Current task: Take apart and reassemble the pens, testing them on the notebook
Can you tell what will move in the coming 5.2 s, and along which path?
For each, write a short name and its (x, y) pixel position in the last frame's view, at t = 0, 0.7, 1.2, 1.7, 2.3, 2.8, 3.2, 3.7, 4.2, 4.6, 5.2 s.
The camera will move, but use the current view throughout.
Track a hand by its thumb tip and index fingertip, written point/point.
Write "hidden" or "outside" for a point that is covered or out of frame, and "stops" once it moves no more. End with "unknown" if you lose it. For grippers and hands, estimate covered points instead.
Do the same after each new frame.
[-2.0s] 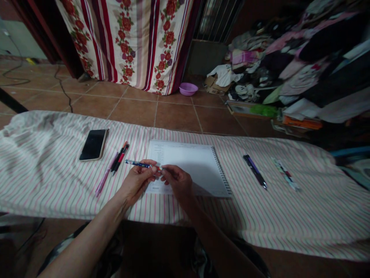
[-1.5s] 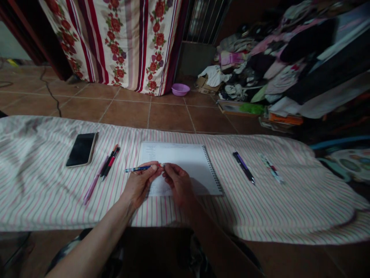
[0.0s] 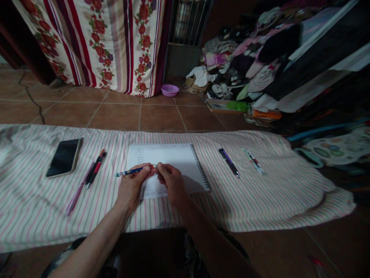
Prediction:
blue and red pen barrel: (134, 171) (137, 170) (137, 171) (138, 171) (140, 172) stops
left hand: (150, 167)/(148, 164) (152, 167)/(151, 166) (152, 168)/(150, 166) (153, 168)/(151, 166) (155, 169)/(154, 167) stops
right hand: (158, 163)/(156, 171) (160, 166)/(159, 170) (161, 163)/(159, 170) (161, 165)/(159, 168) (161, 165)/(161, 172) (161, 168)/(161, 166) (163, 165)/(164, 174) (162, 168)/(162, 169) (164, 166)/(164, 173) (164, 165)/(163, 170) (163, 168)/(163, 170)

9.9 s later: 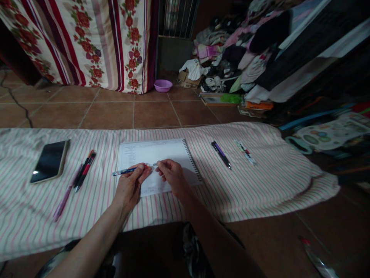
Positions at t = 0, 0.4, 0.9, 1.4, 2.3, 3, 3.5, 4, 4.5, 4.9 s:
clear pen tip cone: (156, 164) (157, 164) (157, 163) (159, 164) (164, 165) (168, 165) (171, 165) (173, 164) hidden hidden
right hand: (157, 162)/(158, 167) (159, 161)/(159, 166) (159, 160)/(159, 166) (160, 162)/(161, 167) (164, 163)/(165, 168) (169, 165)/(168, 166) (172, 164)/(171, 164) (174, 165)/(172, 161) (162, 168)/(159, 164) (158, 170)/(154, 166)

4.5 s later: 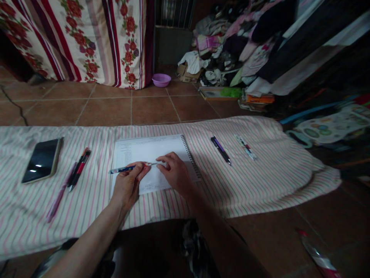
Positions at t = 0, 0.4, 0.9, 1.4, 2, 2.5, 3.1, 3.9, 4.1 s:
left hand: (142, 164)/(141, 165) (145, 165)/(143, 164) (146, 165)/(144, 164) (146, 166)/(144, 165) (148, 168)/(145, 165) (138, 164)/(138, 163) stops
right hand: (159, 165)/(156, 161) (155, 168)/(151, 163) (153, 167)/(150, 165) (153, 167)/(151, 166) (152, 167)/(151, 167) (157, 189)/(158, 185) (162, 187)/(159, 186) (172, 160)/(171, 160) (164, 161)/(163, 160)

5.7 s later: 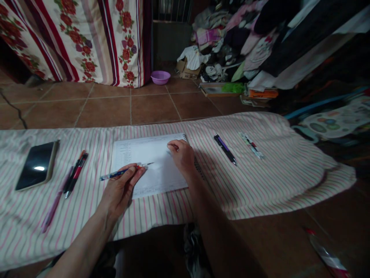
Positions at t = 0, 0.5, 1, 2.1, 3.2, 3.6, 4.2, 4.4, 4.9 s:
blue and red pen barrel: (121, 172) (121, 172) (121, 172) (119, 171) (120, 174) (114, 176) (109, 177) stops
thin ink refill: (149, 164) (148, 164) (149, 163) (145, 161) (146, 165) (151, 164) (147, 160) (145, 155) (145, 155)
left hand: (133, 169)/(135, 166) (134, 169)/(135, 166) (134, 169)/(135, 166) (130, 167)/(132, 163) (133, 170)/(134, 166) (127, 172)/(129, 168) (122, 173)/(124, 170) (123, 173)/(124, 169) (126, 174)/(126, 171)
right hand: (170, 146)/(167, 146) (166, 148)/(162, 148) (170, 145)/(165, 145) (148, 166)/(147, 171) (151, 163)/(152, 167) (157, 160)/(159, 164) (154, 161)/(155, 165) (150, 165)/(151, 167) (142, 173)/(140, 171)

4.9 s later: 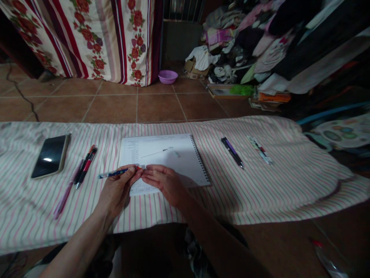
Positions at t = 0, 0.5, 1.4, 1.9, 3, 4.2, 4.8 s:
blue and red pen barrel: (120, 172) (125, 171) (128, 170) hidden (130, 173) (135, 178) (135, 178)
thin ink refill: (154, 153) (157, 162) (159, 169) (158, 170) hidden (163, 169) (164, 167)
left hand: (134, 170)/(134, 167) (145, 173)/(141, 169) (142, 173)/(142, 176) (137, 184)/(142, 175) (132, 176)/(133, 173) (135, 179)/(138, 178) (136, 179)/(138, 178)
right hand: (150, 171)/(148, 168) (148, 173)/(146, 169) (145, 172)/(145, 173) (143, 175)/(143, 174) (150, 172)/(147, 169) (164, 173)/(159, 173) (164, 173)/(158, 164)

